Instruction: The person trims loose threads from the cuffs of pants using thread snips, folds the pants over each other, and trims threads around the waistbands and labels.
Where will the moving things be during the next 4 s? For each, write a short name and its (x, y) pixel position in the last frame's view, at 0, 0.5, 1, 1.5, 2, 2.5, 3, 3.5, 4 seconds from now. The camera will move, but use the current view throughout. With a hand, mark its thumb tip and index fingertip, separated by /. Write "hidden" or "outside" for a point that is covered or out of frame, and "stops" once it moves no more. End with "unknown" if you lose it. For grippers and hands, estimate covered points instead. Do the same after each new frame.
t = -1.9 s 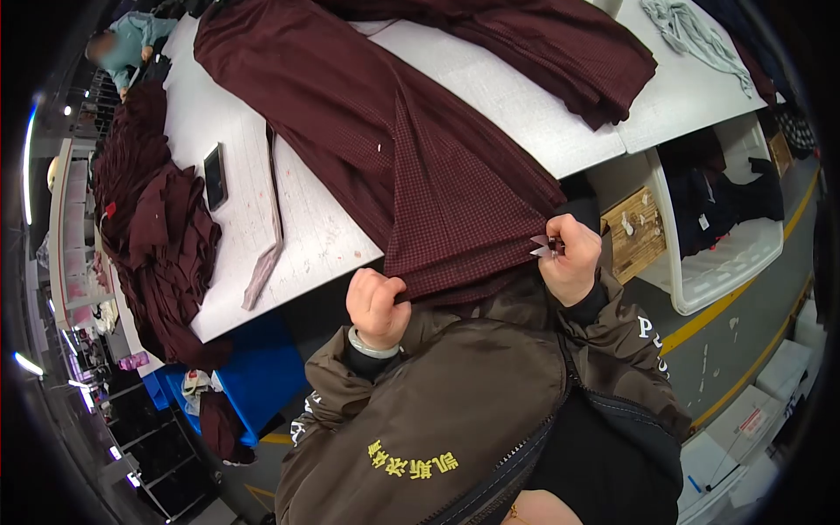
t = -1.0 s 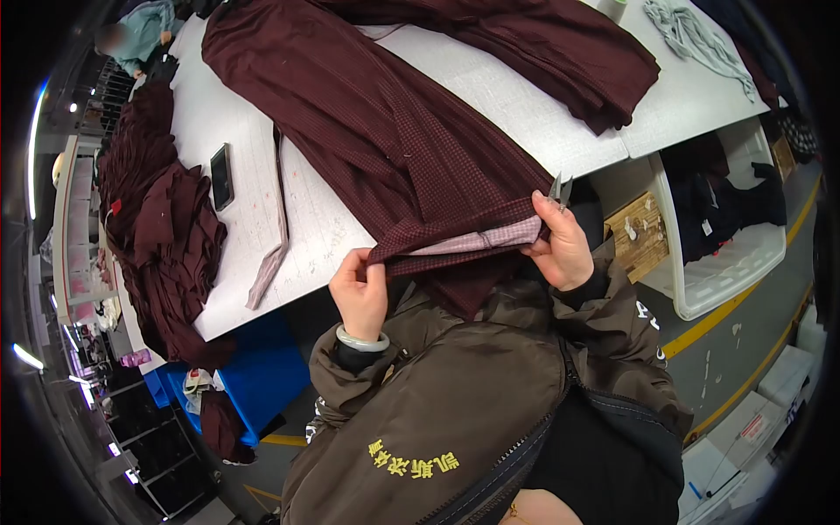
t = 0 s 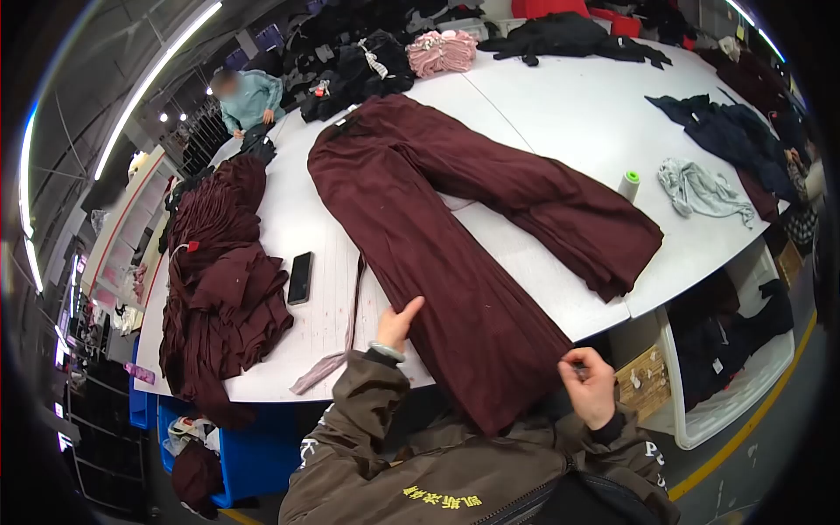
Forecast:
metal thread snips: (577, 367) (501, 311) (494, 308) (458, 268) (522, 206) (567, 158) (530, 261) hidden hidden
stack of maroon pants: (433, 217) (416, 192) (459, 200) (448, 203) (462, 169) (432, 160) (454, 215) (500, 260) (509, 261)
left hand: (417, 298)/(411, 297) (411, 244)/(411, 257) (354, 203)/(361, 207) (270, 288)/(280, 281) (323, 279)/(333, 269) (454, 262)/(457, 249) (347, 228)/(332, 223) (377, 339)/(386, 335) (395, 343)/(425, 326)
right hand: (565, 370)/(567, 363) (492, 322)/(516, 276) (488, 322)/(510, 278) (467, 271)/(471, 233) (459, 217)/(454, 192) (559, 165)/(564, 154) (521, 263)/(515, 278) (634, 298)/(620, 296) (611, 316)/(593, 302)

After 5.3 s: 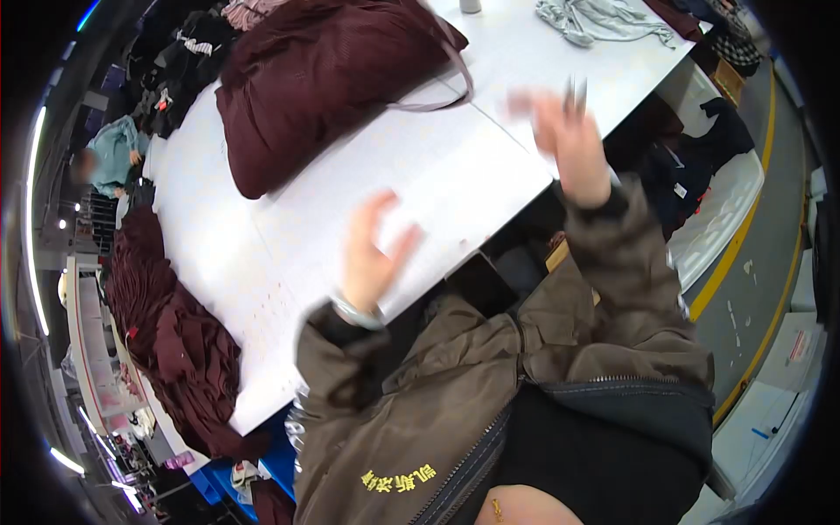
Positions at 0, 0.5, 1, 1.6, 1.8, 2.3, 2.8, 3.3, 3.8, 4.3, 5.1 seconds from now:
metal thread snips: (575, 100) (525, 269) (518, 198) (501, 104) (494, 74) (523, 232) (535, 182) (495, 184) (464, 178) (380, 239) (534, 243)
black smartphone: (475, 278) (490, 277) (568, 69) (556, 55) stops
maroon checked pants: hidden hidden hidden (303, 58) (341, 179) (386, 202) (387, 219) (383, 207) (380, 205) (377, 203) (393, 233)
left hand: (415, 232)/(398, 200) (394, 245)/(386, 229) (239, 126)/(234, 122) (224, 126)/(224, 129) (296, 264)/(293, 255) (334, 318)/(343, 306) (320, 323)/(316, 313) (361, 248)/(358, 242) (378, 231)/(374, 233) (362, 236)/(362, 241) (331, 352)/(328, 343)
right hand: (536, 107)/(514, 106) (512, 291)/(518, 281) (577, 72)/(578, 76) (397, 49)/(394, 33) (471, 97)/(464, 66) (530, 230)/(492, 213) (510, 200)/(511, 197) (477, 190)/(488, 183) (449, 188)/(455, 170) (381, 239)/(386, 228) (525, 257)/(517, 230)

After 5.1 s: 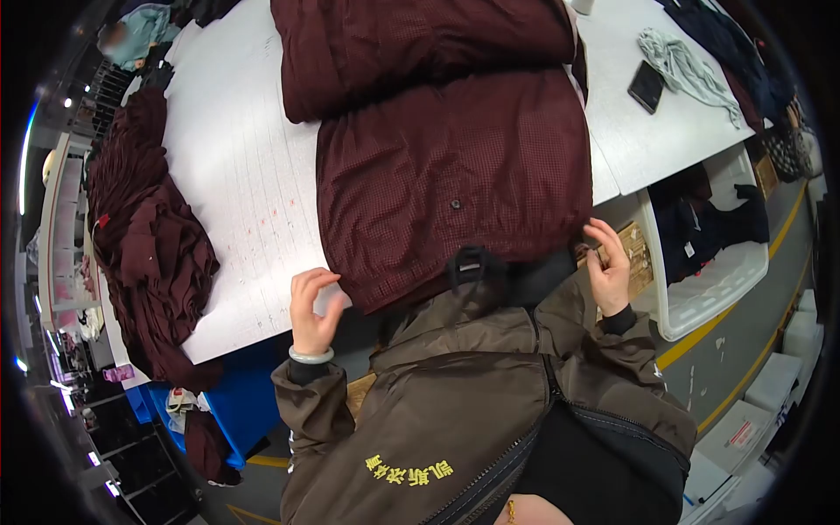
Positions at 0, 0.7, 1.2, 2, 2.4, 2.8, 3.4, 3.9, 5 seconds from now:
metal thread snips: (595, 245) (626, 141) (494, 196) (561, 66) (567, 130) (594, 201) (617, 237) (622, 212) (558, 150)
maroon checked pants: (453, 184) (457, 150) (455, 143) (452, 124) (455, 143) (444, 176) (467, 242) stops
maroon checked pants: hidden hidden hidden hidden hidden hidden hidden (463, 163) (471, 135)
left hand: (341, 296)/(343, 285) (321, 201)/(324, 177) (419, 188)/(406, 172) (341, 105)/(368, 113) (365, 183)/(360, 153) (353, 284)/(356, 252) (305, 79)/(301, 78) (333, 222)/(328, 216) (329, 204)/(329, 197)
right hand: (580, 256)/(584, 228) (601, 133)/(587, 126) (494, 189)/(482, 177) (533, 71)/(518, 74) (548, 148)/(547, 133) (586, 225)/(581, 204) (600, 236)/(595, 229) (616, 210)/(593, 208) (554, 165)/(558, 161)

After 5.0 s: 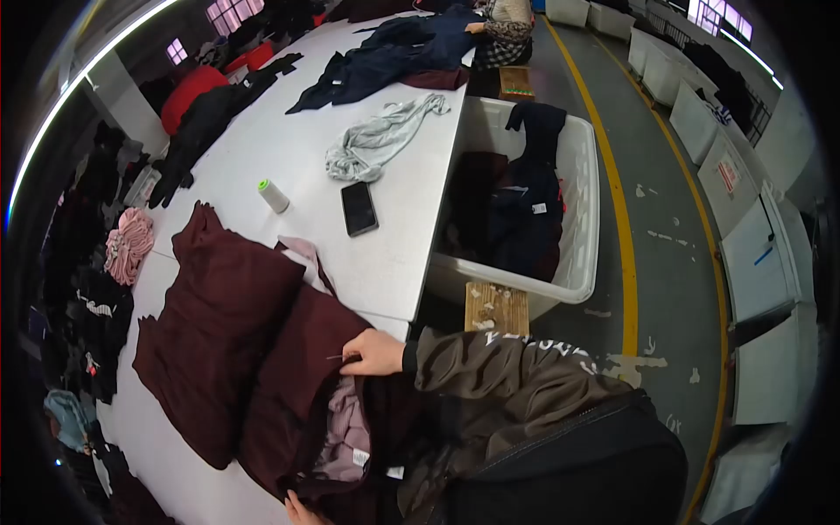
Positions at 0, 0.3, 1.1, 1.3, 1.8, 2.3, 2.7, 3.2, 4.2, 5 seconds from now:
metal thread snips: (341, 357) (338, 360) (342, 298) (336, 332) (326, 407) (300, 329) (287, 268) (307, 279) (402, 392) (370, 454)
maroon checked pants: (304, 394) (304, 389) (306, 399) (296, 406) (270, 414) (277, 411) (269, 379) (239, 373) (303, 451) outside
left hand: (289, 497)/(287, 490) (287, 492)/(282, 483) (287, 457)/(289, 453) (256, 466)/(254, 464) (211, 431)/(214, 421) (291, 426)/(286, 416) (250, 394)/(223, 378) (167, 396)/(173, 391) outside/(330, 524) (398, 485)/(373, 463)
right hand: (348, 370)/(351, 361) (343, 371)/(346, 363) (330, 318)/(325, 324) (331, 305)/(328, 296) (328, 406)/(313, 403) (282, 379)/(288, 376) (276, 279)/(274, 283) (303, 295)/(308, 294) (410, 411)/(397, 407) outside

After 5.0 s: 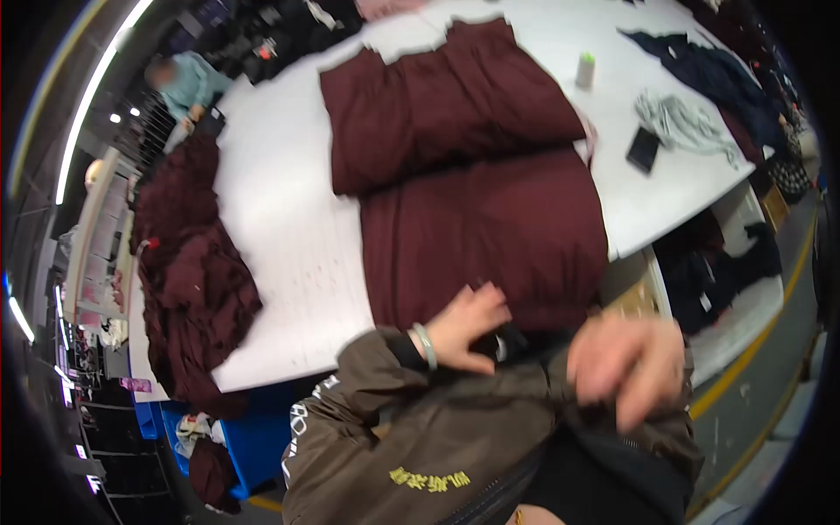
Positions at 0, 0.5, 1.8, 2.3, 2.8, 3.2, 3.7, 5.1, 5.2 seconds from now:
metal thread snips: (633, 301) (756, 326) (753, 116) hidden hidden hidden hidden hidden hidden
maroon checked pants: hidden (452, 104) (482, 235) stops
left hand: (493, 349)/(507, 313) (366, 105)/(354, 102) unknown
right hand: (631, 398)/(604, 411) (633, 440)/(634, 431) (712, 133)/(706, 109) unknown

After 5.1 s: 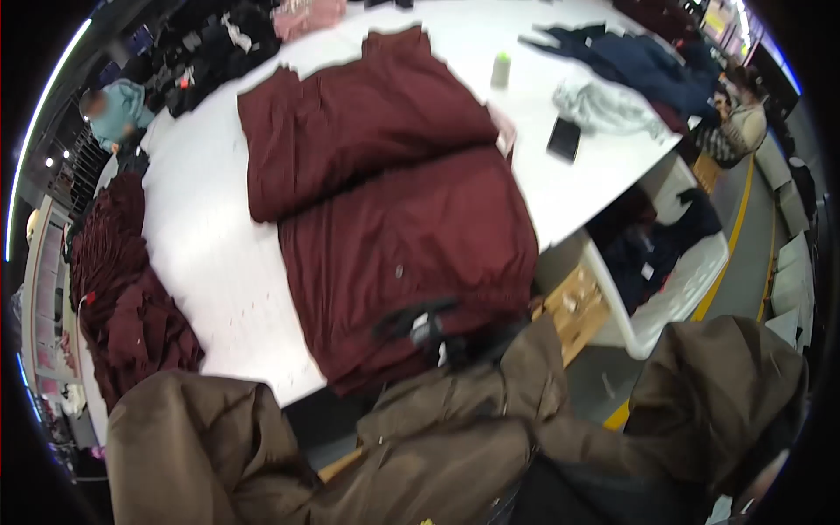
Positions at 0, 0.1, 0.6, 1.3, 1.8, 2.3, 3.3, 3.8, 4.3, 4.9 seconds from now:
metal thread snips: hidden hidden (530, 302) (540, 214) (457, 217) (497, 180) (472, 237) (457, 272) (463, 273) (560, 305)
maroon checked pants: (407, 247) (407, 247) (403, 252) (400, 236) (386, 214) (411, 214) (410, 258) (415, 244) stops
maroon checked pants: hidden hidden hidden hidden hidden hidden hidden (358, 119) (362, 115) (409, 255)
right hand: (746, 400)/(785, 412) (713, 347)/(753, 323) (522, 300)/(517, 269) (524, 211)/(521, 201) (444, 227)/(440, 206) (485, 174)/(473, 182) (551, 277)/(550, 263) (455, 265)/(456, 261) (458, 268)/(461, 264) (540, 305)/(540, 283)

